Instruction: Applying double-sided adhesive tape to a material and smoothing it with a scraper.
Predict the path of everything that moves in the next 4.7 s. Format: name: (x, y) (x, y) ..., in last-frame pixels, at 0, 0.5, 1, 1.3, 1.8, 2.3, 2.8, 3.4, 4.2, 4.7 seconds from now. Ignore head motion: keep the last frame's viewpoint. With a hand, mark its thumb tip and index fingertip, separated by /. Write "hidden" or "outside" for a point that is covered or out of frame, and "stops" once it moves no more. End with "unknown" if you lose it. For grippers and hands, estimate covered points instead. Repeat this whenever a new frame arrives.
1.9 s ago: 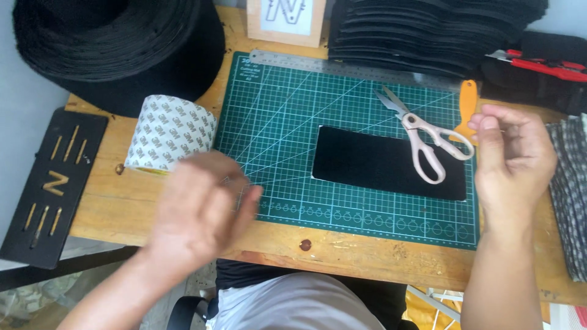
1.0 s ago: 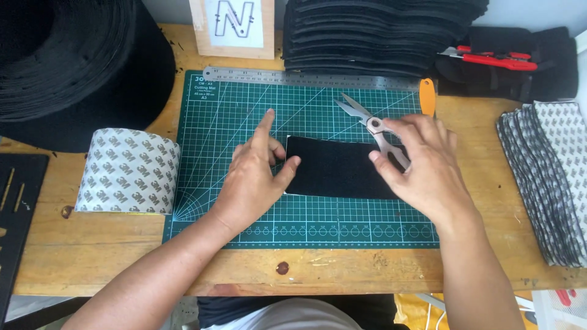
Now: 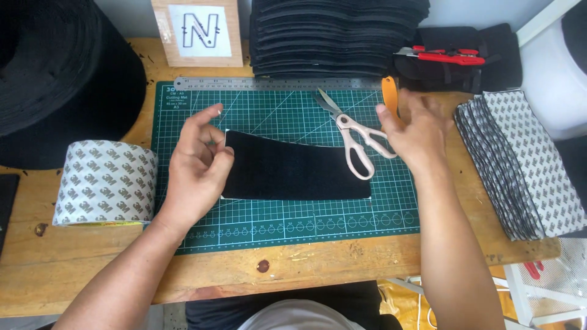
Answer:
black strip with 3M tape backing: (297, 171) (306, 169) (321, 171) stops
pale pink scissors: (349, 126) (365, 114) (370, 118) stops
orange plastic scraper: (390, 97) (390, 97) (390, 97) (390, 97) (397, 96) (432, 79) (321, 139) (326, 147) (400, 127) (274, 150)
left hand: (221, 151)/(216, 106) (232, 162)/(230, 119) (262, 181)/(244, 135) (277, 197)/(280, 170) (280, 211)/(280, 192) (279, 213)/(280, 189) (280, 215)/(277, 184) (280, 223)/(278, 191) (283, 222)/(279, 187) (301, 242)/(279, 215)
right hand: (376, 112)/(400, 94) (375, 131)/(373, 106) (382, 96)/(391, 104) (403, 96)/(406, 90) (390, 99)/(399, 103) (435, 86)/(433, 80) (327, 147)/(331, 140) (315, 162)/(321, 177) (387, 139)/(387, 143) (271, 172)/(275, 169)

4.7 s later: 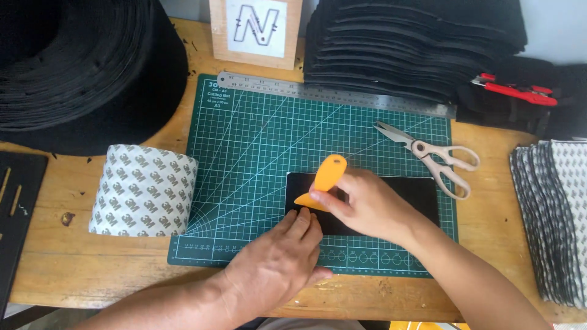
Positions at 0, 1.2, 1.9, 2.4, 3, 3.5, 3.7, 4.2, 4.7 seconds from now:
orange plastic scraper: (324, 182) (314, 227) (335, 283) (366, 260) (388, 254) (436, 263) (423, 254) (470, 285) (430, 202)
left hand: (333, 277)/(310, 240) (308, 202)/(304, 149) (319, 217)/(319, 166) (282, 212)/(314, 195) (323, 227)/(333, 207) (312, 222)/(336, 206) (332, 232)/(364, 217) (346, 239)/(363, 215) (331, 234)/(360, 216)
right hand: (312, 198)/(314, 191) (317, 215)/(305, 197) (347, 263)/(312, 263) (386, 251)/(345, 237) (385, 247)/(360, 228) (418, 262)/(401, 238) (411, 247)/(388, 228) (486, 288)/(432, 253) (405, 207)/(404, 209)

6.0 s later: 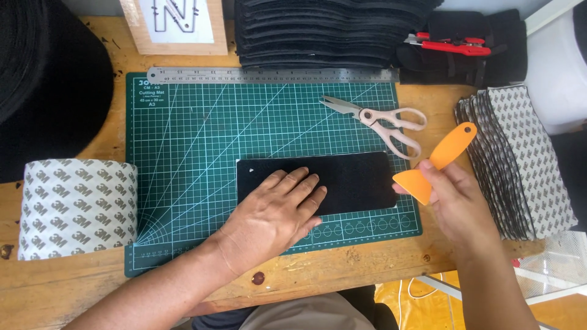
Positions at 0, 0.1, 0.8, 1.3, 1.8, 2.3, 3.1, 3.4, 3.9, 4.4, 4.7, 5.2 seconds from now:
black strip with 3M tape backing: (330, 182) (331, 184) (314, 136) (287, 190) (284, 184) stops
orange plastic scraper: (437, 160) (446, 161) (469, 141) (404, 145) (340, 122) (330, 159) (344, 212) (350, 228) (338, 233) (363, 249) (330, 223) (346, 279)
left hand: (320, 222)/(323, 189) (324, 227)/(324, 187) (266, 170)/(277, 172) (266, 171)/(287, 153) (293, 148)/(299, 135) (290, 147)/(294, 128) (290, 145)/(292, 127) (291, 146)/(292, 128) (291, 147)/(293, 129) (294, 148)/(294, 123) stops
right hand: (424, 163)/(413, 166) (432, 165)/(421, 168) (456, 142)/(445, 148) (379, 156)/(376, 154) (330, 125)/(323, 116) (334, 154)/(312, 143) (347, 197)/(321, 192) (352, 214)/(326, 206) (343, 220)/(316, 217) (351, 247)/(328, 234) (326, 208)/(304, 206) (346, 259)/(315, 253)

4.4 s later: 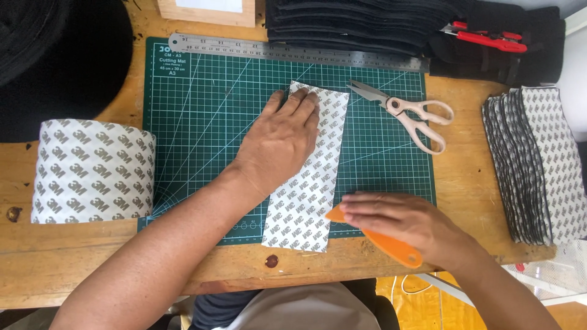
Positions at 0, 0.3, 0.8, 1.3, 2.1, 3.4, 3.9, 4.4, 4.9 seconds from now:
orange plastic scraper: (382, 240) (349, 212) (361, 269) (376, 133) (349, 153) (343, 156) (347, 245) (333, 183) (349, 268)
left hand: (316, 132)/(317, 106) (316, 131)/(317, 104) (314, 132)/(316, 106) (310, 123)/(310, 100) (309, 122)/(309, 102) (306, 124)/(308, 104) (300, 122)/(309, 98) (312, 120)/(307, 101) (310, 119)/(305, 103)
right hand: (367, 237)/(347, 222) (344, 196)/(325, 192) (362, 248)/(332, 241) (360, 128)/(351, 115) (357, 143)/(334, 133) (349, 149)/(328, 137) (355, 227)/(326, 213) (331, 186)/(316, 163) (366, 249)/(324, 246)

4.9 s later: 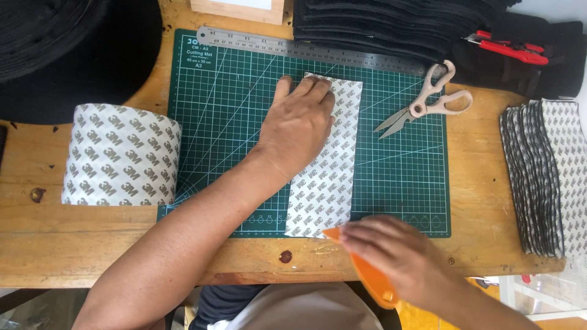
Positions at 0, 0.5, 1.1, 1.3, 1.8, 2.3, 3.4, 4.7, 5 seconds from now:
orange plastic scraper: (364, 268) (322, 194) (351, 224) (390, 152) (328, 128) (341, 49) (375, 80) (346, 51) (359, 36)
left hand: (331, 119)/(326, 102) (316, 100)/(334, 86) (330, 101)/(341, 64) (325, 109)/(348, 80) (321, 227)/(333, 204) (319, 231)/(334, 205) (326, 244)/(331, 218) stops
right hand: (381, 250)/(341, 244) (328, 180)/(305, 171) (334, 229)/(319, 216) (366, 170)/(357, 157) (318, 153)/(314, 148) (325, 66)/(329, 66) (360, 97)/(360, 95) (332, 72)/(339, 80) (339, 52)/(344, 62)

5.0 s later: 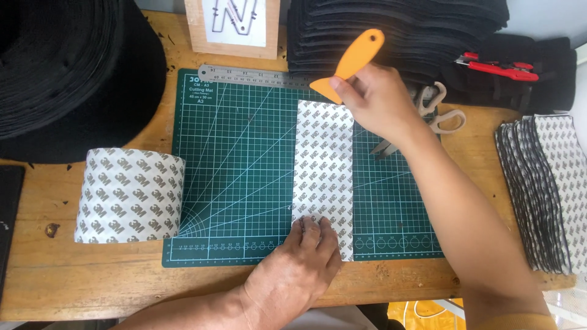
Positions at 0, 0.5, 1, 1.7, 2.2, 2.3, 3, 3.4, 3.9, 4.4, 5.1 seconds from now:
black strip with 3M tape backing: (323, 180) (323, 180) (325, 179) (335, 173) (329, 177) (326, 178) (328, 171) stops
orange plastic scraper: (349, 66) (344, 122) (384, 79) (363, 143) (354, 242) (352, 269) (325, 217) (326, 296) (357, 279) (367, 124) (365, 208)
left hand: (327, 266)/(334, 239) (327, 264)/(332, 238) (338, 259)/(326, 231) (364, 102)/(344, 68) (350, 132)/(352, 93) (349, 140)/(354, 95) (350, 138)/(351, 87) (351, 138)/(353, 89) (351, 138)/(351, 90) (320, 119)/(340, 80) (329, 122)/(344, 86)
right hand: (331, 82)/(336, 90) (336, 144)/(329, 143) (367, 87)/(370, 91) (355, 137)/(351, 127) (374, 230)/(336, 209) (370, 257)/(337, 236) (338, 202)/(308, 190) (331, 273)/(302, 260) (375, 262)/(336, 246) (368, 125)/(357, 111) (368, 198)/(345, 186)

